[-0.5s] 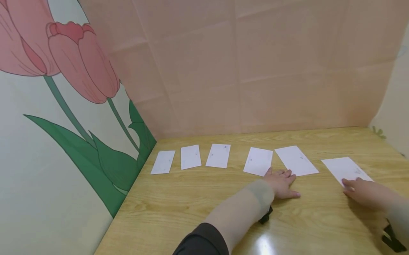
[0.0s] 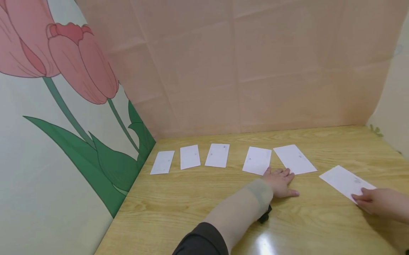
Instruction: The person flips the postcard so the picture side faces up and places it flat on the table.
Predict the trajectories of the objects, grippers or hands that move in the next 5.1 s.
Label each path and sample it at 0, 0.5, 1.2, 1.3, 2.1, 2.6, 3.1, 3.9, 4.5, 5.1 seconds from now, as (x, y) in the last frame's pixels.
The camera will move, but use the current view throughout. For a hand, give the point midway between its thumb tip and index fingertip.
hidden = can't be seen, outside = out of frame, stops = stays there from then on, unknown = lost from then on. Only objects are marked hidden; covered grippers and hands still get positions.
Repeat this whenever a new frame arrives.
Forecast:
red postcard with white back: hidden (346, 199) (305, 202) (298, 202) (257, 198) (247, 199) stops
left hand: (306, 184) (307, 184) (299, 204) (293, 204) (252, 202) (241, 203) (240, 202) (239, 195) stops

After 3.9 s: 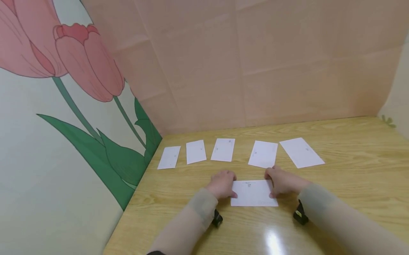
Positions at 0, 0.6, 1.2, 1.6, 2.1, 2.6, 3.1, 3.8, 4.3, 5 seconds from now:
red postcard with white back: (253, 193) (253, 193) (253, 192) (253, 193) (253, 193) (254, 186) (254, 178) (254, 173) stops
left hand: (245, 189) (244, 189) (244, 188) (244, 188) (244, 187) (243, 178) (241, 172) (241, 169) (244, 173) (242, 168)
right hand: (275, 189) (275, 189) (275, 188) (274, 189) (276, 189) (277, 179) (279, 174) (279, 168) (280, 167) (283, 171)

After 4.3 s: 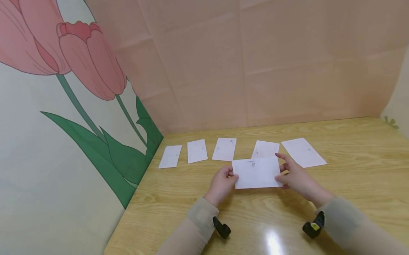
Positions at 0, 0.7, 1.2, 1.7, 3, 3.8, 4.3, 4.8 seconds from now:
red postcard with white back: (257, 173) (258, 171) (262, 174) (259, 173) (260, 185) (260, 188) stops
left hand: (246, 172) (243, 168) (249, 171) (247, 172) (250, 180) (250, 183) stops
right hand: (282, 166) (285, 171) (289, 173) (288, 165) (283, 181) (282, 184) (283, 185) (278, 186)

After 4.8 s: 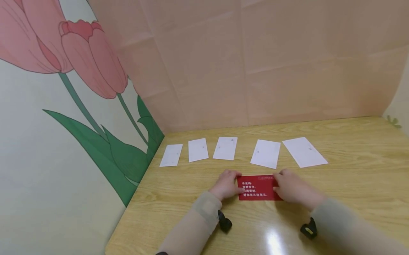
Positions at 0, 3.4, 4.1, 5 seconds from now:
red postcard with white back: (260, 188) hidden (358, 144) (361, 145)
blue-bordered postcard with white back: (171, 155) (179, 177) (209, 187) (256, 184)
left hand: (251, 183) (182, 195) (205, 200) (247, 189)

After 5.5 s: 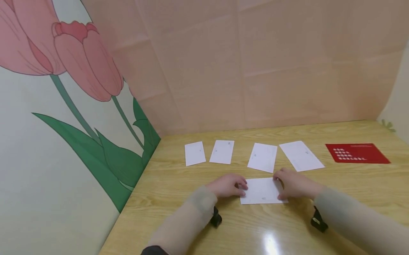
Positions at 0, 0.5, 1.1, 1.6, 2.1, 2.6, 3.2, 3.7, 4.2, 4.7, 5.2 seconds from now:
blue-bordered postcard with white back: (263, 191) (262, 192) (263, 191) (263, 191) (263, 191) (263, 190) (261, 190) (261, 188) (259, 180) (257, 172) (257, 168)
left hand: (254, 193) (253, 187) (253, 188) (253, 188) (252, 187) (253, 186) (251, 182) (249, 186) (248, 179) (246, 172) (245, 169)
right hand: (282, 189) (283, 190) (284, 189) (285, 188) (285, 187) (285, 188) (282, 186) (283, 185) (284, 180) (284, 172) (286, 169)

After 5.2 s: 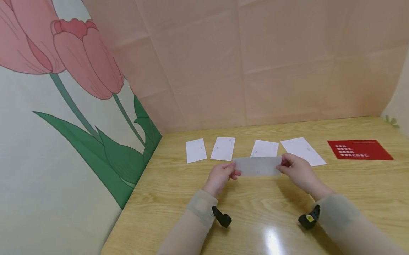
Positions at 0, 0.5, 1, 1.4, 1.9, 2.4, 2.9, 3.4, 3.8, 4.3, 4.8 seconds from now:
blue-bordered postcard with white back: (258, 166) (257, 166) (259, 168) (257, 169) (258, 170) (258, 173) (258, 182) (257, 189) stops
left hand: (245, 167) (243, 163) (247, 167) (247, 169) (247, 169) (246, 170) (246, 177) (246, 186) (246, 187) (247, 187) (251, 197)
right hand: (287, 167) (287, 167) (286, 168) (286, 170) (286, 161) (284, 169) (281, 177) (279, 182) (279, 184) (276, 192) (279, 199)

